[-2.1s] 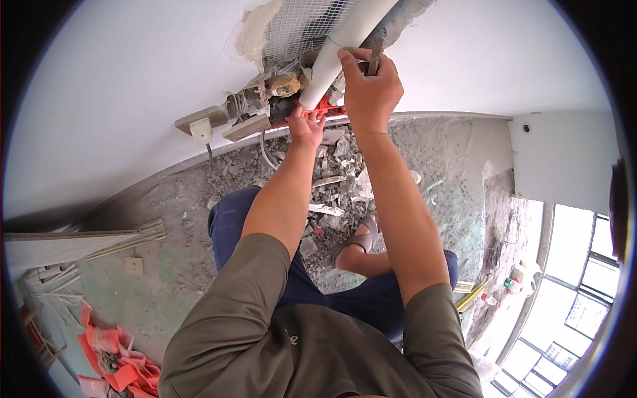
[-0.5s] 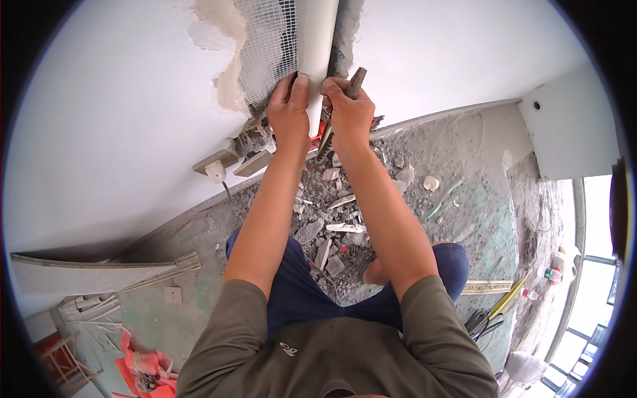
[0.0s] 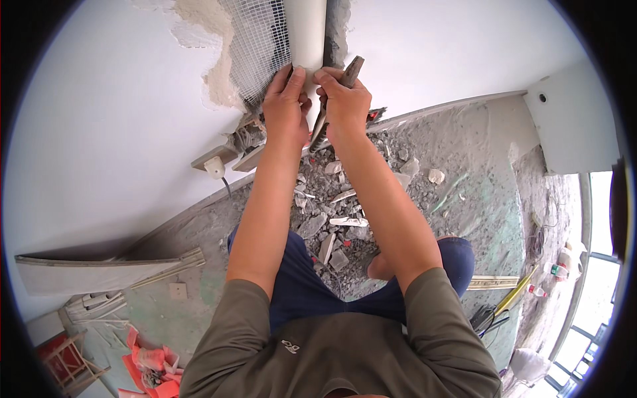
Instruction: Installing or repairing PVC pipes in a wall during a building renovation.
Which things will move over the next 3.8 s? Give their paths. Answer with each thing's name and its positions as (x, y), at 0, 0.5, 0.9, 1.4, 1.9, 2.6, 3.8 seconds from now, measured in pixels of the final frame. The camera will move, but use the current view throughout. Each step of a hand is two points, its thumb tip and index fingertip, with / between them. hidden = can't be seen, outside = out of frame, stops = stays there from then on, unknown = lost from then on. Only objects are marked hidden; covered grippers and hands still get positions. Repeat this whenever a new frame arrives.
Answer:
left hand: (298, 69)/(299, 66) (299, 69)/(298, 62) (300, 70)/(299, 64) (302, 73)/(295, 70) (304, 72)/(298, 67) (305, 73)/(299, 68) (312, 80)/(302, 73)

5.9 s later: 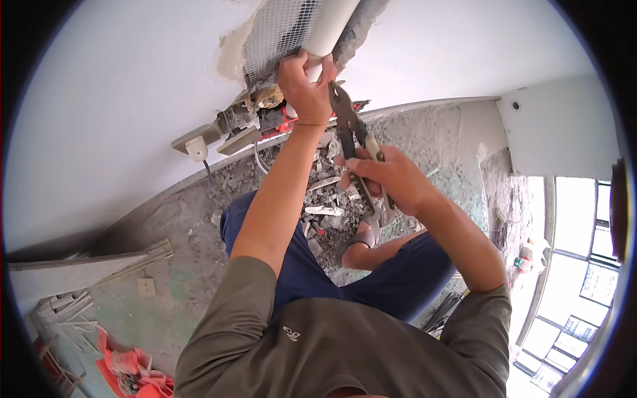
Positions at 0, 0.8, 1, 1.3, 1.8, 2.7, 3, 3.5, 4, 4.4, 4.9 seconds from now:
pliers with black and beige handles: (358, 141) (352, 113) (352, 112) (354, 113) (349, 116) (338, 113) (342, 110) (344, 116) (349, 112) (346, 108) (345, 114)
left hand: (330, 59)/(309, 57) (332, 61)/(310, 57) (331, 63)/(309, 58) (333, 61)/(310, 58) (324, 65)/(307, 56) (317, 68)/(346, 84) (323, 68)/(342, 83) (337, 64)/(346, 79) (345, 66)/(347, 79) (345, 66)/(345, 80) (354, 69)/(354, 75)
right hand: (354, 165)/(341, 161) (341, 118)/(343, 137) (340, 116)/(344, 136) (342, 115)/(343, 134) (346, 110)/(332, 127) (334, 135)/(343, 133) (338, 133)/(351, 131) (340, 123)/(325, 135) (343, 148)/(372, 127) (339, 134)/(347, 133) (342, 141)/(365, 125)

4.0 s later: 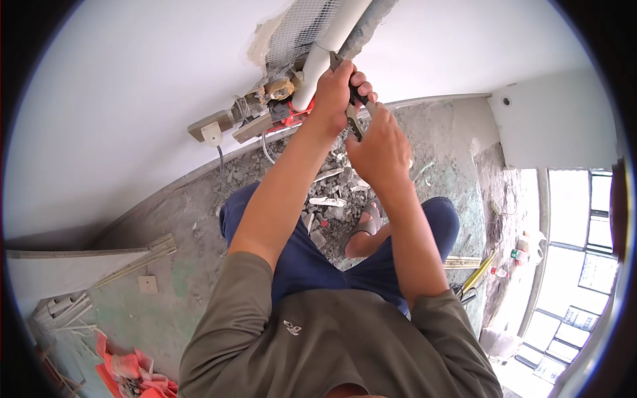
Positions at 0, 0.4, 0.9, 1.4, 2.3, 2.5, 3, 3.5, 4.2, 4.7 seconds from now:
left hand: (352, 61)/(354, 73) (352, 61)/(351, 74) (360, 64)/(359, 69) (347, 64)/(347, 73) (342, 78)/(351, 78) (347, 78)/(356, 78) (345, 73)/(357, 73) (341, 69)/(356, 70) (349, 63)/(354, 75) (355, 64)/(359, 72)
right hand: (352, 133)/(377, 115) (346, 123)/(352, 122) (349, 128)/(370, 114) (337, 129)/(329, 125) (345, 120)/(335, 127) (349, 119)/(344, 127) (348, 111)/(340, 119) (347, 103)/(333, 114) (344, 116)/(344, 121) (364, 129)/(388, 110)

